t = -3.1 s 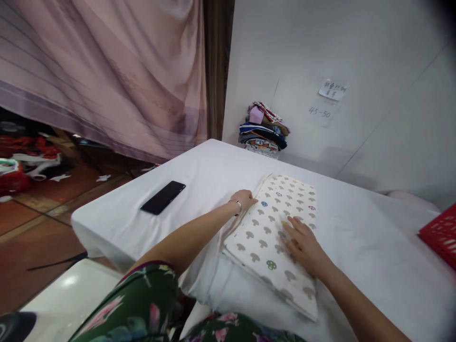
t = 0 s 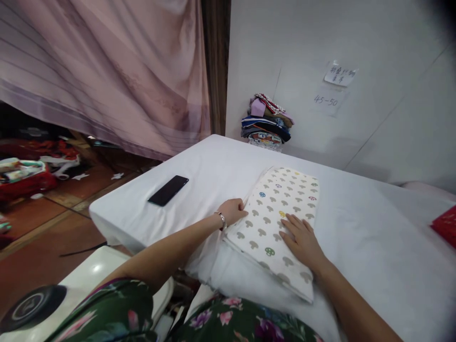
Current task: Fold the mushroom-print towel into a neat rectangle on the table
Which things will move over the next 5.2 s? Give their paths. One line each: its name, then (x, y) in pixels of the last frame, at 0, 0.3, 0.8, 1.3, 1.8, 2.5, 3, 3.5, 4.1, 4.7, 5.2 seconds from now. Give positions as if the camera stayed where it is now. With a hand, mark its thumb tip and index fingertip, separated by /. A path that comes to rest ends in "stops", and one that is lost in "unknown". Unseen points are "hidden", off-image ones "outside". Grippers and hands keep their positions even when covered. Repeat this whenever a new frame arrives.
left hand: (246, 214)/(242, 213) (242, 212)/(237, 214) (230, 225)/(228, 227) (231, 229)/(229, 231) (230, 234)/(231, 232) (234, 238)/(230, 238) (234, 228)/(228, 236) (232, 225)/(228, 233) (229, 235)/(228, 227) (230, 229)/(231, 223) (230, 225)/(231, 218)
right hand: (283, 233)/(282, 221) (279, 243)/(273, 230) (250, 258)/(251, 255) (253, 259)/(253, 264) (242, 227)/(234, 226) (241, 224)/(236, 225) (237, 242)/(240, 240) (243, 228)/(244, 230) (238, 232)/(236, 231) (242, 254)/(239, 245) (293, 288)/(287, 269)

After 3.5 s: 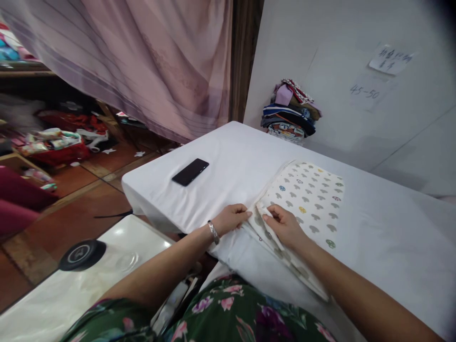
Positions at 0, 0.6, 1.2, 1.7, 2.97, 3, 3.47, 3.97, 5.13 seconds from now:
left hand: (253, 212)/(247, 219) (249, 221)/(247, 213) (249, 216)/(250, 210) (250, 212)/(251, 206) (264, 212)/(259, 200) (265, 212)/(259, 200) (265, 205)/(262, 197) (250, 221)/(251, 209) (245, 221)/(247, 219)
right hand: (264, 217)/(265, 219) (258, 220)/(256, 219) (261, 241)/(257, 232) (310, 281)/(306, 263) (308, 281)/(320, 255) (305, 278)/(318, 252) (307, 268)/(309, 241) (331, 294)/(326, 269) (333, 304)/(328, 283)

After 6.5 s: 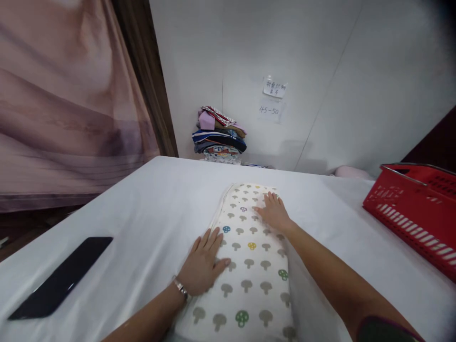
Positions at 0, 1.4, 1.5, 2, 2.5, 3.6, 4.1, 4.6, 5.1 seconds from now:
right hand: (257, 208)/(266, 196) (225, 196)/(228, 188) (227, 194)/(230, 186) (230, 199)/(226, 200) (228, 202)/(226, 205) (237, 194)/(232, 195) (230, 196)/(227, 193) (234, 190)/(230, 192) (235, 188)/(232, 187)

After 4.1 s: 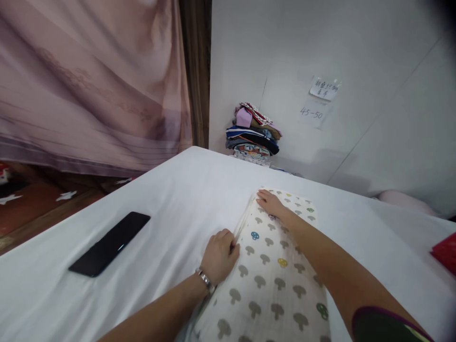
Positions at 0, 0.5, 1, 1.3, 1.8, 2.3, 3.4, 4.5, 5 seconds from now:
right hand: (259, 199)/(256, 195) (264, 194)/(259, 194) (265, 192)/(262, 190) (262, 191)/(257, 192) (265, 192)/(263, 190) (261, 191)/(258, 192) (283, 204)/(288, 196) (263, 209)/(265, 202) (282, 239)/(286, 224)

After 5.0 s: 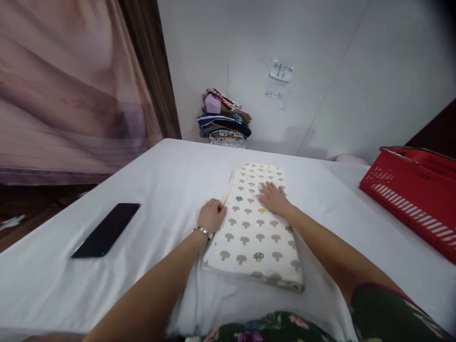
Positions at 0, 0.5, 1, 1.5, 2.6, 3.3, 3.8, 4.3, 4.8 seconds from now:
white mushroom-print towel: (256, 216) (257, 215) (261, 218) (261, 220) (262, 224) (260, 222) stops
left hand: (224, 207)/(222, 212) (225, 208)/(224, 208) (208, 234)/(222, 227) (208, 255)/(223, 241) (211, 258)/(206, 263) (223, 242)/(216, 245) (221, 228)/(215, 235) (232, 205)/(227, 207) (230, 205)/(225, 211)
right hand: (258, 197)/(261, 187) (267, 237)/(259, 218) (303, 274)/(287, 258) (296, 261)/(283, 248) (289, 292)/(274, 268) (270, 272)/(258, 255) (269, 261)/(258, 249) stops

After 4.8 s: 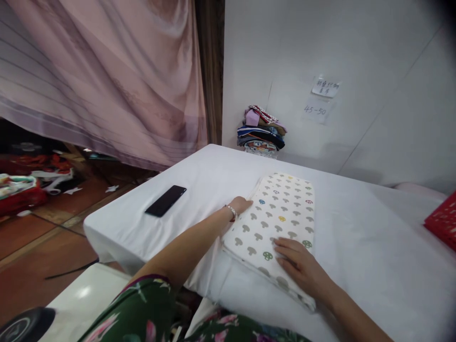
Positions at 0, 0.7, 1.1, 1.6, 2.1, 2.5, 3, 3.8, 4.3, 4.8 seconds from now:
left hand: (253, 203)/(248, 208) (254, 191)/(251, 198) (253, 194)/(251, 193) (260, 189)/(257, 190) (260, 187)/(255, 188) (258, 191)/(253, 189) (232, 221)/(234, 222) (231, 231)/(233, 223) (240, 235)/(236, 227) (234, 235)/(231, 224)
right hand: (283, 261)/(274, 248) (286, 258)/(278, 250) (287, 258)/(279, 250) (287, 256)/(278, 250) (288, 255)/(279, 249) (289, 257)/(280, 249) (287, 258)/(279, 251) (247, 237)/(245, 223) (250, 237)/(250, 218) (239, 241)/(240, 215)

